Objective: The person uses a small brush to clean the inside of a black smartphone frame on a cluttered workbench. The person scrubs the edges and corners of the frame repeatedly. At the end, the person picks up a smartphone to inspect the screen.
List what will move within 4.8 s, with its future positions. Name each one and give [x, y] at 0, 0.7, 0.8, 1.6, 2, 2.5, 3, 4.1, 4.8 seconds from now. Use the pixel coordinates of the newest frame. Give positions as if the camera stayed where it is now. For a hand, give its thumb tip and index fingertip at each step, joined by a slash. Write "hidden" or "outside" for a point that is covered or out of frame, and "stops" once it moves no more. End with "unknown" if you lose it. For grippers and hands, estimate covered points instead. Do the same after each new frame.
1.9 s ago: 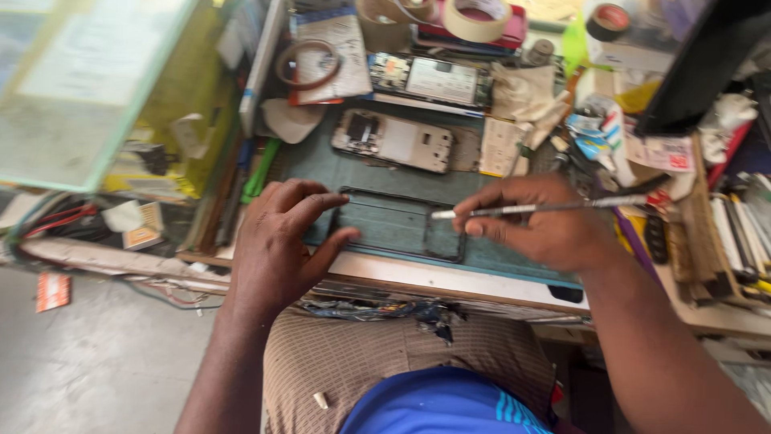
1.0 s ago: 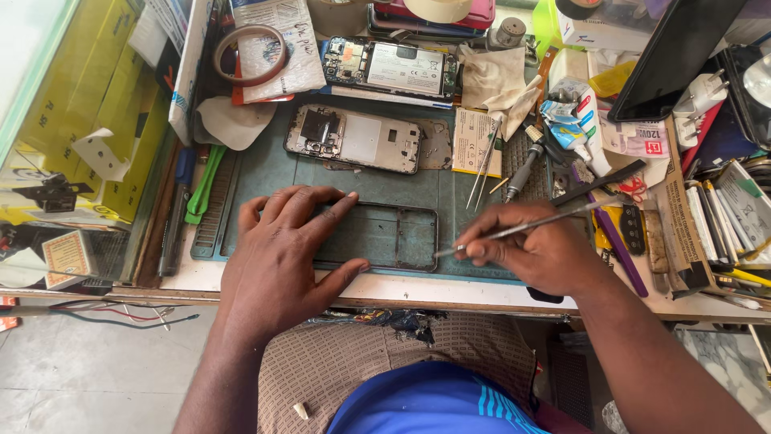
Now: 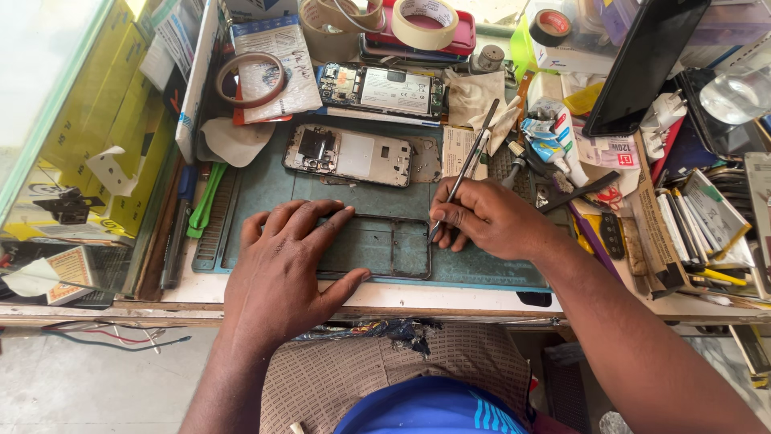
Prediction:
thin double-ended metal cleaning tool: [465, 168] [462, 180] [471, 173] [454, 266] [487, 238] [506, 281] [496, 273] [480, 258] [464, 264]
right hand: [436, 210]/[437, 222] [434, 224]/[435, 232] [441, 209]/[439, 218] [442, 250]/[429, 247] [444, 225]/[451, 225] [452, 279]/[448, 265] [444, 286]/[441, 276] [442, 277]/[438, 269] [422, 280]/[418, 269]

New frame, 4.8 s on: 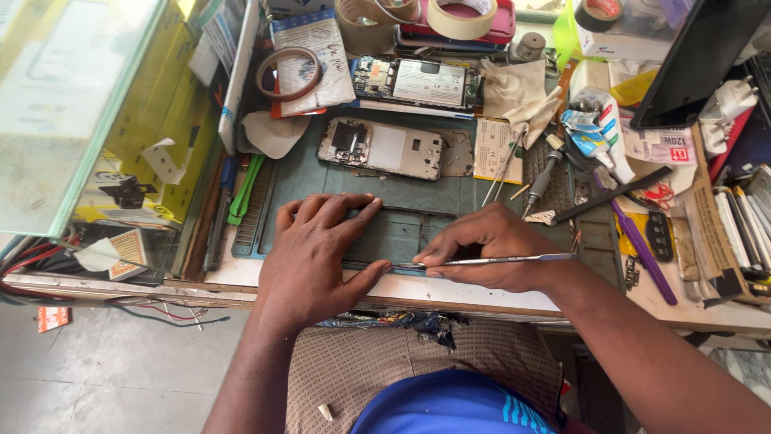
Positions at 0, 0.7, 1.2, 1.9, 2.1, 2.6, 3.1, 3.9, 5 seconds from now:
thin double-ended metal cleaning tool: [490, 260] [488, 256] [510, 269] [531, 188] [537, 180] stops
black smartphone in a case: [695, 59] [695, 59] [695, 59] [695, 59] [695, 59] [709, 39] [714, 27] outside outside
left hand: [385, 266]/[376, 200] [383, 266]/[377, 200] [380, 267]/[373, 200] [401, 269]/[402, 217] [412, 271]/[402, 212] [415, 274]/[398, 209] [422, 278]/[397, 209] [434, 284]/[399, 199] [422, 279]/[391, 198]
right hand: [447, 276]/[444, 264] [441, 275]/[438, 264] [456, 282]/[454, 271] [496, 177]/[518, 184] [515, 164]/[555, 183] [635, 78]/[744, 41] [636, 81]/[740, 36] outside outside/[768, 43]

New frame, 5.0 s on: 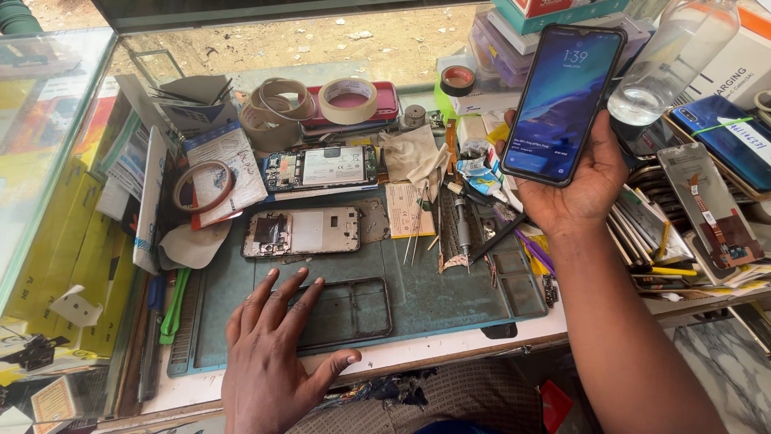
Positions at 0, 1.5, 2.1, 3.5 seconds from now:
black smartphone in a case: [564, 105] [519, 99] [533, 103] [540, 105]
right hand: [610, 112]/[561, 94] [485, 178]/[542, 76] [502, 153]/[538, 87] [518, 138]/[542, 90]

